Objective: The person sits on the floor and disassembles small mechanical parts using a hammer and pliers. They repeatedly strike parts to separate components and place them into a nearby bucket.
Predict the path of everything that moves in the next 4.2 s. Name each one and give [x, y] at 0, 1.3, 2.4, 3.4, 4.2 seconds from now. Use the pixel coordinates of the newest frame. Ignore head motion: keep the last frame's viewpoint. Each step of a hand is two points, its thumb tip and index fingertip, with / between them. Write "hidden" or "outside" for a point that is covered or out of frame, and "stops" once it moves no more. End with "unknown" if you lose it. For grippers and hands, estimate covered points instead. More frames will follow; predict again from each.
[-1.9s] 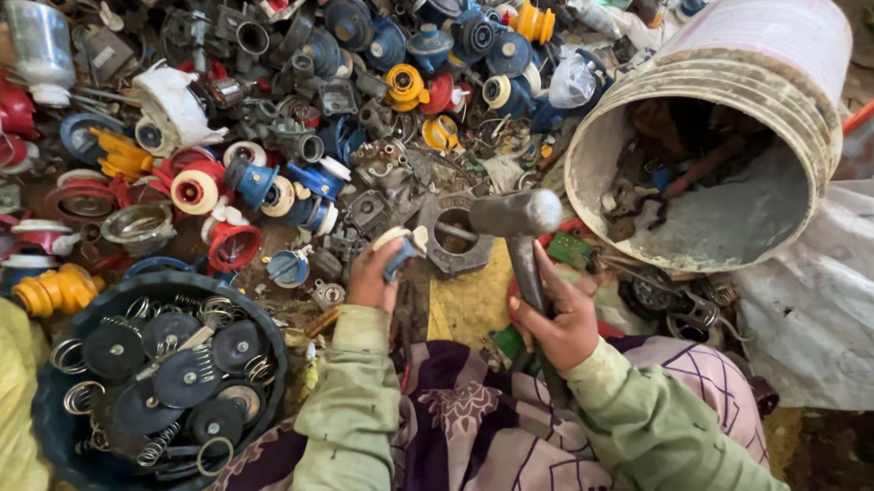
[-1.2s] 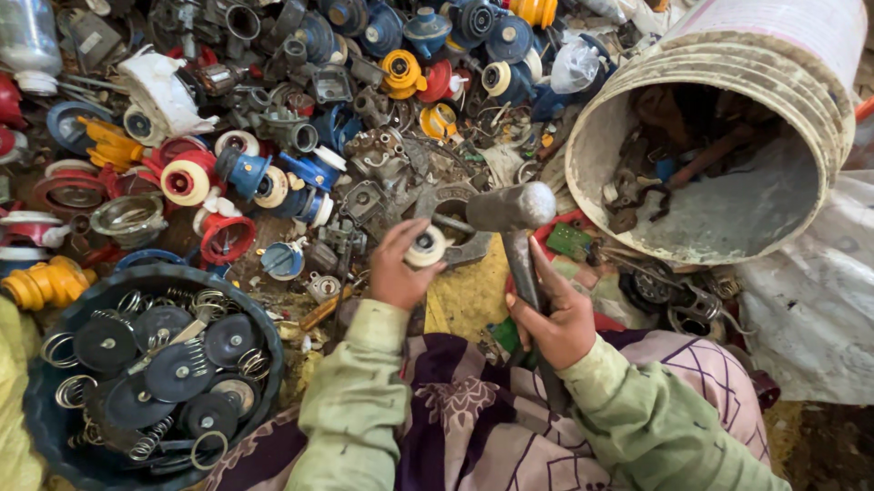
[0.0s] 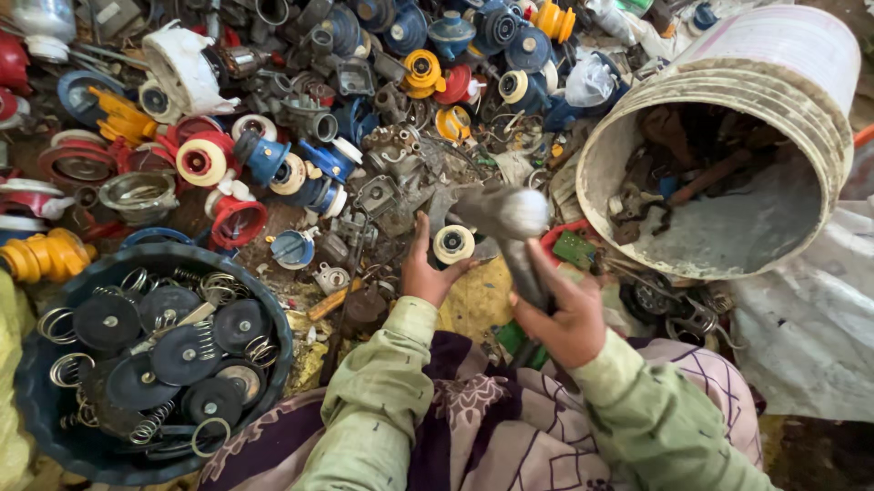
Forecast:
metal hammer: [511, 245] [542, 236] [498, 271] [587, 244] [531, 257]
blue gas regulator with cream ring: [453, 245] [455, 247] [456, 254] [457, 250] [471, 252]
left hand: [473, 263]/[420, 214] [475, 275]/[417, 213] [474, 282]/[418, 217] stops
right hand: [517, 303]/[530, 243] [525, 297]/[547, 261] [495, 306]/[506, 253] [549, 301]/[571, 262] [520, 305]/[538, 265]

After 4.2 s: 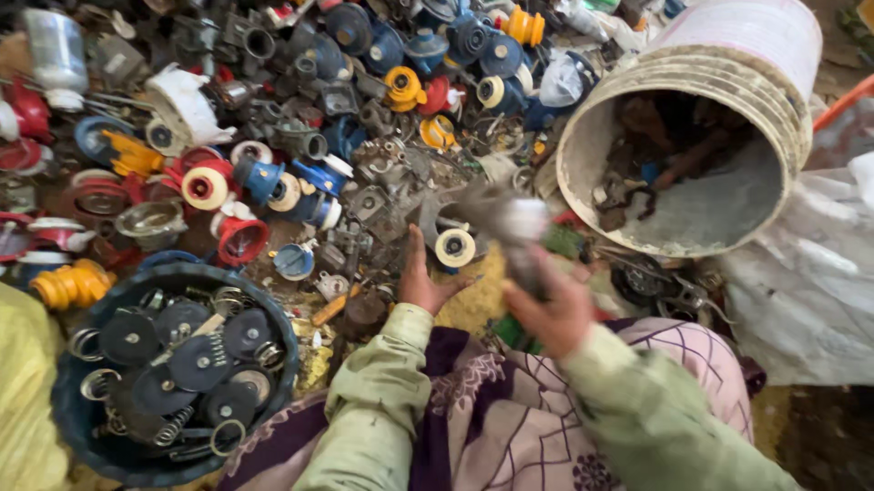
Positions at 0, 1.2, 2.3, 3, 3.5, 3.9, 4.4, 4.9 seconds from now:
metal hammer: [516, 245] [532, 235] [477, 400] [472, 396] [472, 393] stops
left hand: [470, 283]/[409, 227] [466, 292]/[414, 237] [462, 329]/[464, 326] [457, 304]/[457, 296] [462, 298]/[459, 295] [470, 325]/[470, 317] [469, 331]/[473, 326] [479, 326]/[484, 315]
right hand: [509, 293]/[524, 253] [528, 276]/[535, 230] [469, 476]/[484, 471] [454, 459]/[465, 438] [451, 459]/[469, 437] [452, 463]/[465, 444] stops

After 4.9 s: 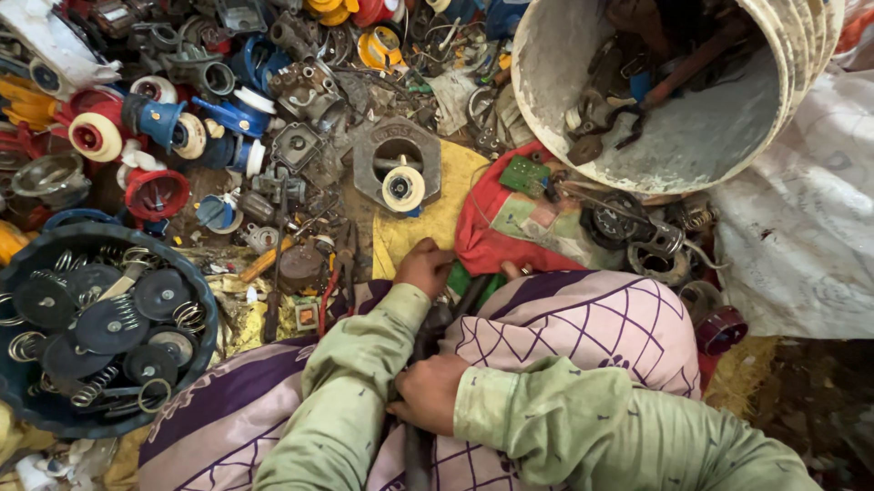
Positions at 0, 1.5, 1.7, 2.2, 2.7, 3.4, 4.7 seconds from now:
left hand: [447, 268]/[452, 257] [424, 290]/[421, 284] [409, 268]/[410, 266] [436, 294]/[436, 287] [416, 261]/[418, 260] [492, 234]/[488, 226] [204, 342]/[218, 326]
right hand: [392, 412]/[416, 396] [391, 418]/[413, 401] [391, 419]/[410, 399] [392, 418]/[413, 402] [392, 419]/[411, 398] [385, 419]/[407, 409] [399, 344]/[399, 316]

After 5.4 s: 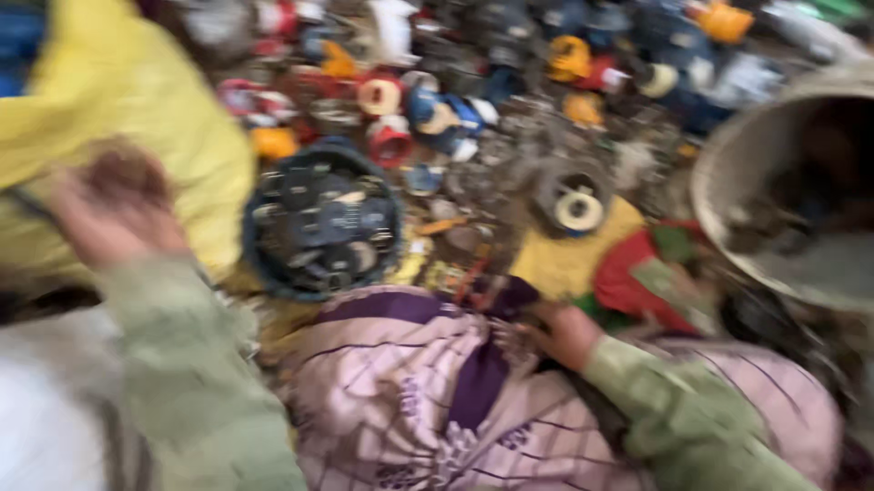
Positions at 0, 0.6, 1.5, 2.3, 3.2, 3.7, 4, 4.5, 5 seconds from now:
metal hammer: [580, 382] [571, 355] [571, 355] [571, 355] [571, 355] [571, 355] [571, 355] [571, 355] hidden
blue gas regulator with cream ring: [579, 211] [578, 213] [549, 210] [510, 265] [526, 216] [537, 230] [511, 236] [515, 236] [469, 250]
left hand: [57, 176]/[95, 156] [489, 253]/[497, 260] [505, 258]/[511, 265] [464, 233]/[467, 231] [468, 234]/[472, 234] [478, 234]/[483, 231] [486, 231]/[497, 220] [484, 234]/[494, 225] [441, 219]/[467, 240]
right hand: [522, 329]/[524, 311] [567, 240]/[610, 194] [561, 245]/[558, 191] [520, 284]/[514, 248] [573, 231]/[560, 224] [568, 238]/[564, 246] [542, 249]/[540, 263] [540, 252]/[542, 263] [492, 274]/[496, 292]

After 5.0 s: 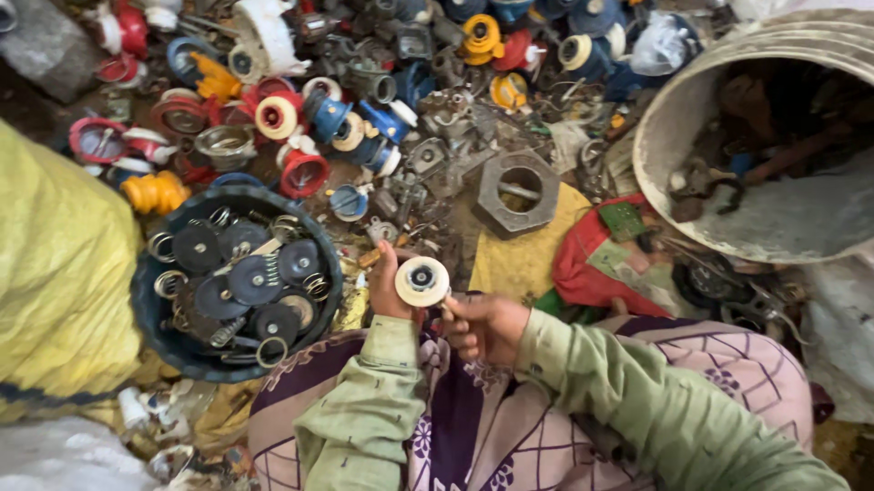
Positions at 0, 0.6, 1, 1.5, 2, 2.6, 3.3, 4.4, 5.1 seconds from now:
blue gas regulator with cream ring: [422, 282] [421, 280] [422, 277] [411, 278] [419, 288] [406, 293] [413, 299] [416, 300] [473, 199]
left hand: [383, 244]/[416, 260] [377, 246]/[405, 259] [381, 246]/[409, 262] [367, 247]/[400, 261] [370, 250]/[411, 271] [360, 248]/[397, 274] [363, 254]/[403, 276] [378, 261]/[398, 273] [416, 188]/[435, 195]
right hand: [452, 298]/[460, 318] [447, 307]/[456, 315] [450, 306]/[464, 299] [436, 323]/[458, 297] [444, 317]/[459, 312] [441, 313]/[432, 341] [437, 334]/[446, 337] [430, 338]/[438, 340] [517, 396]/[527, 364]

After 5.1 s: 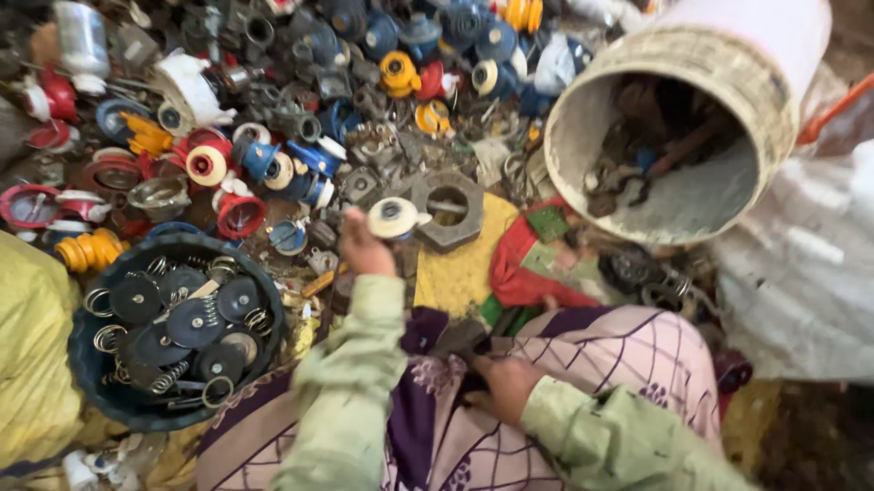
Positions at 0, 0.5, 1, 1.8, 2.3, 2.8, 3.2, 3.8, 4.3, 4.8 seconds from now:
metal hammer: [474, 357] [472, 351] [468, 365] [505, 183] [509, 185] [461, 226] [469, 237] [472, 226] [541, 198] [480, 230]
blue gas regulator with cream ring: [393, 220] [470, 211] [443, 223] [430, 214] stops
left hand: [353, 216]/[374, 221] [448, 232]/[418, 202] [450, 238]/[421, 210] [456, 239]/[425, 212] [437, 236]/[406, 201] [400, 232]/[403, 198] [402, 234]/[401, 202] [398, 234]/[401, 201] [395, 233]/[404, 201] [410, 243]/[404, 208]
right hand: [468, 401]/[477, 369] [481, 379]/[484, 368] [459, 360]/[445, 365] [499, 244]/[528, 179] [504, 240]/[531, 187] [464, 261]/[475, 218] [472, 265]/[482, 226] [470, 253]/[479, 216] [519, 257]/[533, 232] [482, 263]/[490, 227]

